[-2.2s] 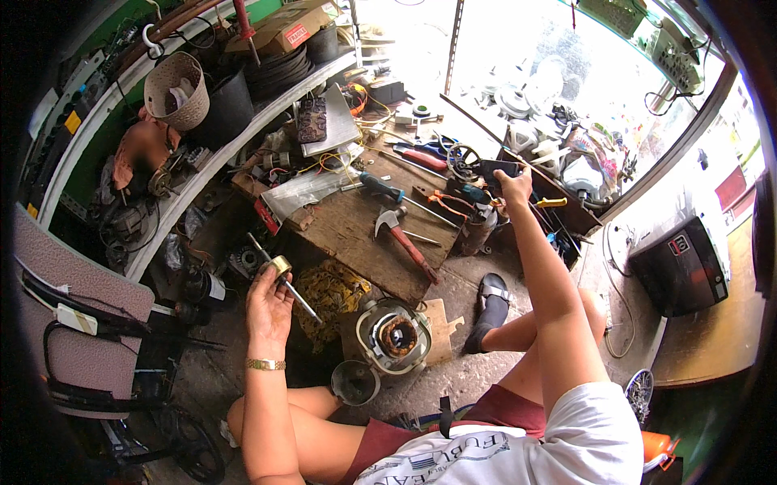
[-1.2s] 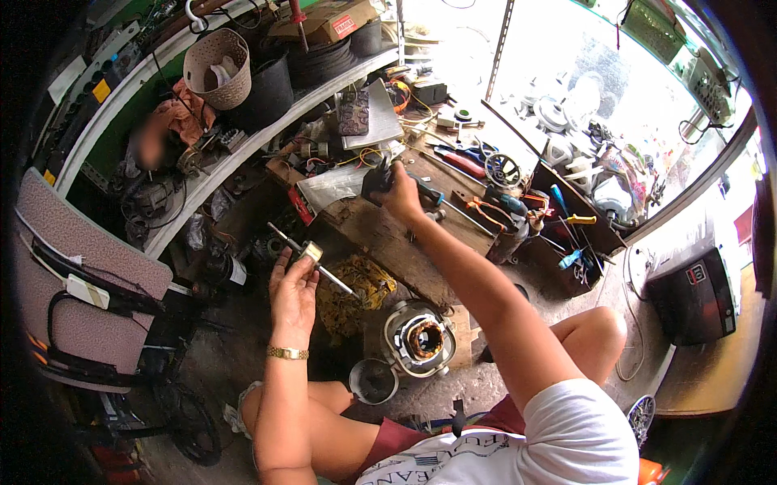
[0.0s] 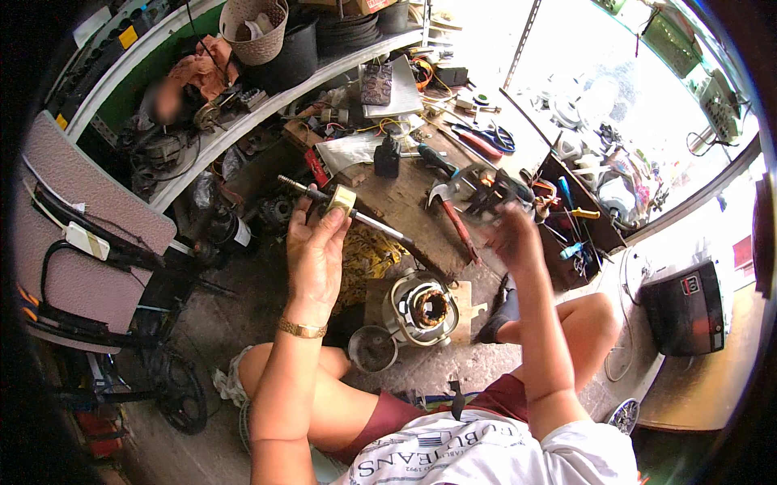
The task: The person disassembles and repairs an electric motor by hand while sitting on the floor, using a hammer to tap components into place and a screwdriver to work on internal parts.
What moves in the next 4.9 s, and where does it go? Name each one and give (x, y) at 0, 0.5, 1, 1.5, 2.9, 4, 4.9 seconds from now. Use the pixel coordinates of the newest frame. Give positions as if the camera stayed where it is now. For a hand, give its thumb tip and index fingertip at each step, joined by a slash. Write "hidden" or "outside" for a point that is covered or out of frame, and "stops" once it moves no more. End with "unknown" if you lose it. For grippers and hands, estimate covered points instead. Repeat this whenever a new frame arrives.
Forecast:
motor rotor with steel shaft: (340, 202) (361, 213) (368, 218) (367, 220) (435, 255) (419, 258) (472, 301)
slotted metal motor end cover: (480, 194) (414, 244) (410, 246) (411, 243) (440, 268) (439, 254) (480, 299)
left hand: (334, 212)/(317, 186) (370, 230)/(330, 186) (380, 238)/(337, 185) (370, 240)/(338, 188) (427, 290)/(415, 197) (440, 277)/(401, 217) (409, 296)/(408, 294)
right hand: (506, 204)/(500, 202) (443, 259)/(449, 258) (434, 264)/(441, 264) (437, 266)/(449, 246) (461, 274)/(432, 261) (487, 257)/(431, 240) (474, 321)/(503, 287)

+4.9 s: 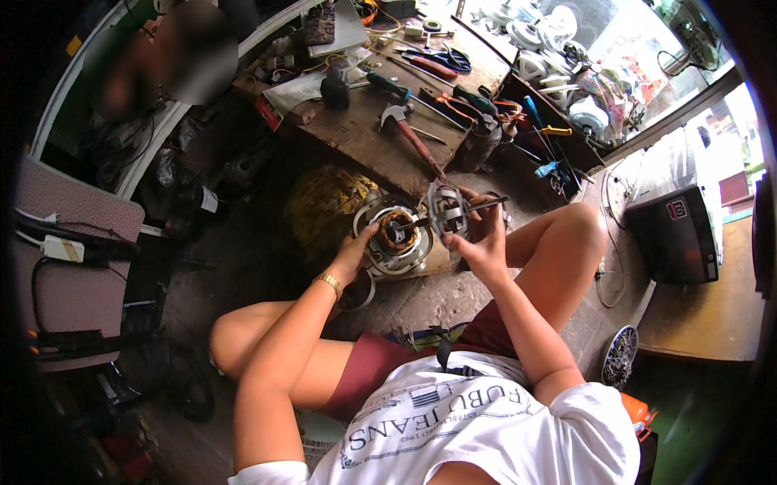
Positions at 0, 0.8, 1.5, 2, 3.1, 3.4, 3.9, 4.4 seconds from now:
motor rotor with steel shaft: (439, 216) (390, 233) hidden hidden hidden hidden hidden hidden
slotted metal motor end cover: (448, 213) (395, 233) (391, 232) (391, 231) (393, 233) (396, 231) (393, 234) (384, 237)
claw hammer with red handle: (413, 138) (413, 138) (413, 138) (413, 138) (413, 138) (413, 138) (410, 133) (502, 217)
left hand: (376, 225)/(378, 226) (372, 227)/(384, 230) (370, 224)/(387, 226) (367, 224)/(388, 227) (372, 227)/(389, 226) (371, 227)/(389, 227) (364, 224)/(387, 224) (353, 225)/(379, 222)
right hand: (445, 237)/(471, 199) (406, 256)/(416, 219) (402, 255)/(408, 216) (395, 253)/(407, 210) (412, 223)/(414, 217) (412, 225)/(412, 211) (422, 158)/(425, 136) (499, 227)/(491, 221)

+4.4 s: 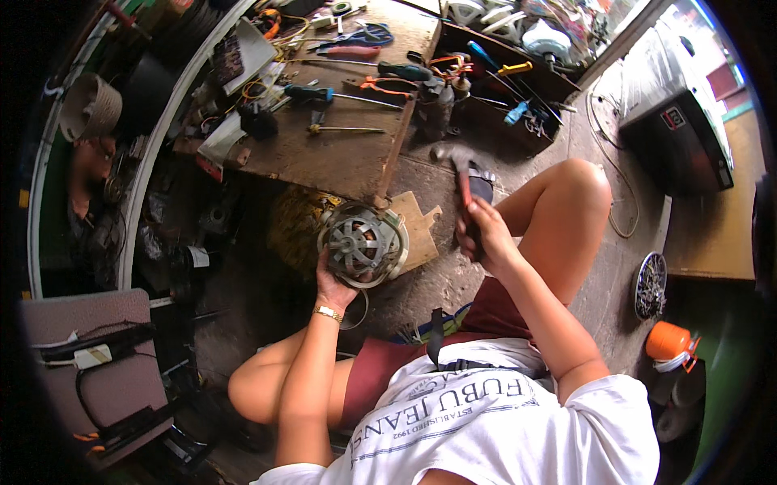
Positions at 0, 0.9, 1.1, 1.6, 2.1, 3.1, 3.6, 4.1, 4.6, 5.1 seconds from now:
motor rotor with steel shaft: hidden (323, 279) (324, 287) (314, 310) (324, 285) hidden hidden (361, 244) (324, 266) (271, 297)
slotted metal motor end cover: (358, 245) (335, 271) (338, 278) (329, 299) (337, 279) (348, 247) (345, 242) (357, 245) (341, 254) (277, 290)
fan motor stator in beige mount: (363, 245) (361, 261) (360, 266) (354, 286) (355, 275) (350, 252) (348, 250) (349, 254) (337, 266) (284, 289)
claw hammer with red handle: (466, 194) (436, 234) (429, 237) (439, 224) (416, 247) (429, 212) (369, 151) (367, 160) stops
round gray plastic motor cap: (351, 310) (351, 310) (351, 310) (351, 310) (351, 310) (351, 310) (351, 310) (351, 310) (351, 310) (342, 242)
left hand: (322, 244)/(349, 231) (308, 274)/(336, 254) (306, 278)/(331, 260) (294, 305)/(321, 280) (309, 298)/(329, 277) (337, 269)/(345, 256) (286, 250)/(296, 242) (347, 213)/(346, 230) (315, 237)/(331, 239) (232, 303)/(271, 269)
right hand: (467, 204)/(459, 199) (440, 248)/(428, 228) (443, 249)/(429, 229) (445, 240)/(431, 225) (431, 241)/(418, 226) (424, 220)/(422, 216) (386, 163)/(377, 144) (382, 270)/(366, 287) (359, 259)/(347, 264) (250, 273)/(276, 221)

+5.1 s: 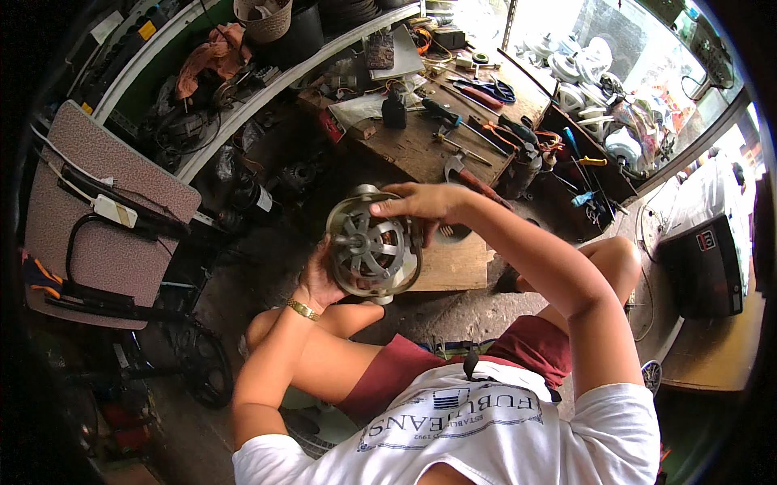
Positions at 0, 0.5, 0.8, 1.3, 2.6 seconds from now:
motor rotor with steel shaft: (361, 246) (280, 251) (281, 253) (282, 246) (292, 261)
slotted metal motor end cover: (367, 244) (299, 244) (300, 244) (301, 240) (312, 248)
fan motor stator in beige mount: (374, 245) (339, 241) (337, 239) (341, 236) (343, 240)
claw hammer with red handle: (474, 182) (474, 182) (467, 182) (481, 210) (418, 188)
round gray plastic motor cap: (447, 226) (407, 185) (394, 173) (405, 173) (386, 182)
left hand: (324, 234)/(366, 227) (288, 244)/(329, 219) (280, 251)/(328, 223) (282, 256)/(330, 218) (284, 248)/(331, 221)
right hand: (373, 210)/(388, 192) (473, 165)/(478, 147) (465, 180)/(468, 164) (482, 200)/(471, 208) (418, 185)/(406, 189)

